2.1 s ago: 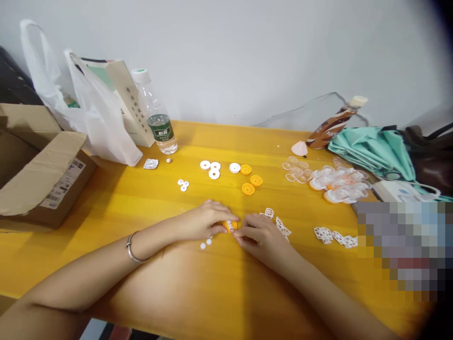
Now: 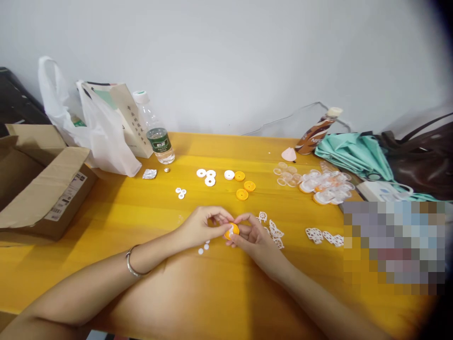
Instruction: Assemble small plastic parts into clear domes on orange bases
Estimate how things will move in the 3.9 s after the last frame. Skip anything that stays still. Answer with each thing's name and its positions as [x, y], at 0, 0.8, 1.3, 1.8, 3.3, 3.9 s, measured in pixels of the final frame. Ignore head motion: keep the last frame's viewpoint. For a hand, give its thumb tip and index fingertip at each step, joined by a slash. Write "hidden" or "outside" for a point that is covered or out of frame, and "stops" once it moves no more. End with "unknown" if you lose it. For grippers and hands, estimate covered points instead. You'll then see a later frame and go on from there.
orange round base: [231, 231] [229, 226] [236, 221] [238, 219] [232, 226] [231, 232]
white round cap: [229, 175] [229, 175] [229, 175] [230, 175] [221, 223] [224, 231]
left hand: [232, 227]/[234, 223] [231, 219]/[227, 217] [217, 197]/[218, 194] [233, 178]/[235, 172] [221, 233]/[225, 214] [225, 241]/[228, 226]
right hand: [230, 234]/[238, 225] [230, 234]/[229, 218] [235, 228]/[235, 213] [238, 228]/[237, 210] [232, 235]/[231, 220] [228, 241]/[226, 224]

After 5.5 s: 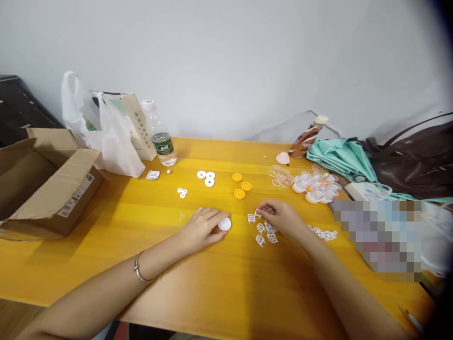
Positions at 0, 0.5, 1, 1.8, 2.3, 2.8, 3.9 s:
white lattice piece: [258, 213] [231, 225] [222, 219] [217, 211] [213, 208] [217, 216] [217, 218]
white piece with dark dots: hidden hidden [303, 228] [249, 210] [229, 205] [221, 214] [219, 217]
left hand: [226, 231]/[232, 215] [227, 233]/[231, 230] [221, 221]/[221, 221] [216, 213]/[214, 209] [214, 209]/[207, 213] [215, 220]/[221, 208] [216, 222]/[222, 214]
right hand: [257, 208]/[259, 212] [228, 226]/[233, 228] [304, 230]/[310, 225] [251, 215]/[251, 206] [227, 210]/[226, 201] [221, 221]/[220, 212] [223, 225]/[213, 215]

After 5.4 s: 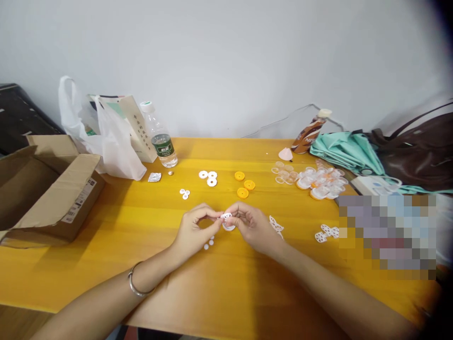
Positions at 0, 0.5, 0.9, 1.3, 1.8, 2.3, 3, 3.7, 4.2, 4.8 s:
white lattice piece: [226, 216] [228, 214] [225, 212] [242, 220] [233, 233] [234, 226] [232, 218] [231, 229] [230, 224] [230, 217]
white piece with dark dots: [226, 215] [229, 213] [225, 211] [242, 219] [233, 232] [234, 225] [232, 218] [231, 229] [230, 224] [230, 216]
second white lattice piece: hidden hidden hidden hidden [257, 216] [231, 215] [224, 217] [227, 226] [230, 224] [229, 217]
left hand: [223, 221]/[224, 219] [223, 214]/[224, 217] [223, 219]/[220, 218] [227, 217]/[230, 216] [258, 218]/[266, 218] [231, 213]/[238, 213] [224, 219]/[230, 213] [229, 229]/[237, 225] [232, 231]/[240, 217] [232, 217]/[231, 214]
right hand: [226, 218]/[226, 219] [234, 210]/[227, 213] [225, 212]/[222, 202] [239, 221]/[240, 213] [235, 237]/[237, 230] [236, 229]/[237, 225] [234, 225]/[241, 216] [230, 234]/[240, 228] [234, 225]/[240, 217] [233, 220]/[233, 223]

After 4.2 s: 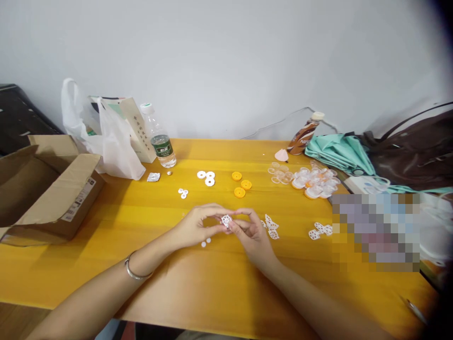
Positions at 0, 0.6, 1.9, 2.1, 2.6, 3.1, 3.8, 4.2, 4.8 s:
clear plastic dome: hidden hidden hidden hidden hidden hidden [265, 164] [217, 208] [224, 218]
left hand: [228, 228]/[236, 214] [228, 214]/[228, 212] [227, 222]/[231, 221] [226, 223]/[231, 223] [226, 223]/[231, 220] [250, 176]/[253, 168] [267, 163]/[269, 159] [211, 207]/[213, 196] [218, 221]/[223, 210]
right hand: [230, 222]/[236, 214] [229, 218]/[229, 220] [227, 226]/[233, 216] [226, 227]/[231, 215] [226, 228]/[226, 215] [228, 230]/[230, 215] [230, 230]/[228, 216] [225, 231]/[226, 210] [225, 232]/[224, 217]

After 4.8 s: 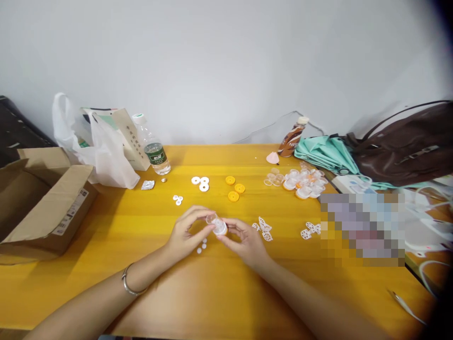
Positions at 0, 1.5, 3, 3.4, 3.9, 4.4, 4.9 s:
orange round base: hidden [219, 240] [216, 209] stops
white round cap: [220, 230] [220, 235] [216, 204] stops
white piece with dark dots: [219, 225] [219, 227] [216, 191] stops
clear plastic dome: [217, 223] [219, 226] [215, 190] stops
left hand: [212, 227]/[216, 215] [215, 228]/[222, 208] [203, 182]/[214, 162] [210, 185]/[217, 178] [208, 187]/[220, 169] [206, 181]/[228, 188] [211, 188]/[223, 183]
right hand: [219, 237]/[218, 223] [220, 239]/[217, 229] [217, 207]/[215, 195] [217, 208]/[216, 196] stops

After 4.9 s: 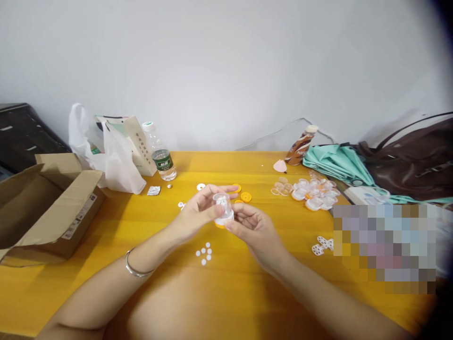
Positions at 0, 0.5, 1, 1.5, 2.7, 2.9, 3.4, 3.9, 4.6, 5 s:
orange round base: [223, 225] [225, 223] [226, 222] [228, 222] [259, 207] [278, 210] hidden hidden hidden hidden
white round cap: [224, 219] [224, 222] [225, 215] [227, 216] [259, 203] [278, 206] [295, 204] hidden hidden hidden
white piece with dark dots: [223, 206] [223, 208] [220, 201] [224, 202] [261, 195] hidden hidden hidden hidden hidden
clear plastic dome: [222, 204] [223, 208] [221, 201] [224, 201] [261, 194] [280, 198] [298, 197] hidden hidden hidden
left hand: [219, 201]/[231, 194] [218, 228]/[237, 205] [223, 217]/[232, 204] [227, 217]/[235, 201] [229, 235]/[238, 209] [207, 237]/[219, 223] [204, 244]/[213, 225] [206, 254]/[214, 228] [184, 209]/[183, 205] [197, 218]/[198, 219]
right hand: [224, 222]/[223, 211] [227, 229]/[224, 211] [232, 215]/[221, 218] [234, 216]/[220, 212] [261, 184]/[254, 198] [278, 191]/[279, 206] [295, 200]/[301, 200] [298, 201]/[305, 190] [231, 258]/[219, 239] [231, 260]/[221, 245]

